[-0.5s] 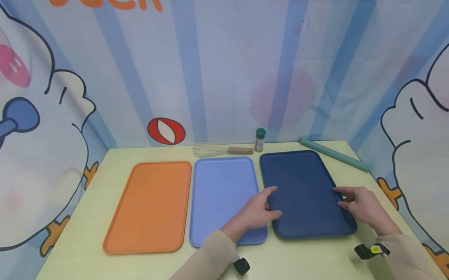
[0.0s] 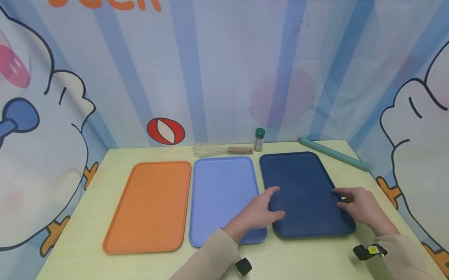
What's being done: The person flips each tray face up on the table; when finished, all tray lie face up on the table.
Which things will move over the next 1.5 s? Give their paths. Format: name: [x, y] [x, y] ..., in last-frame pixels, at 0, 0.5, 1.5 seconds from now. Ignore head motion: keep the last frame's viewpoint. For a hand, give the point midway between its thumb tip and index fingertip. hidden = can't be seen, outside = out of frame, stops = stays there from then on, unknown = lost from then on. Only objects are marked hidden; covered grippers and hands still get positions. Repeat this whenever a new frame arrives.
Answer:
left hand: [277, 194] [279, 197] [285, 202]

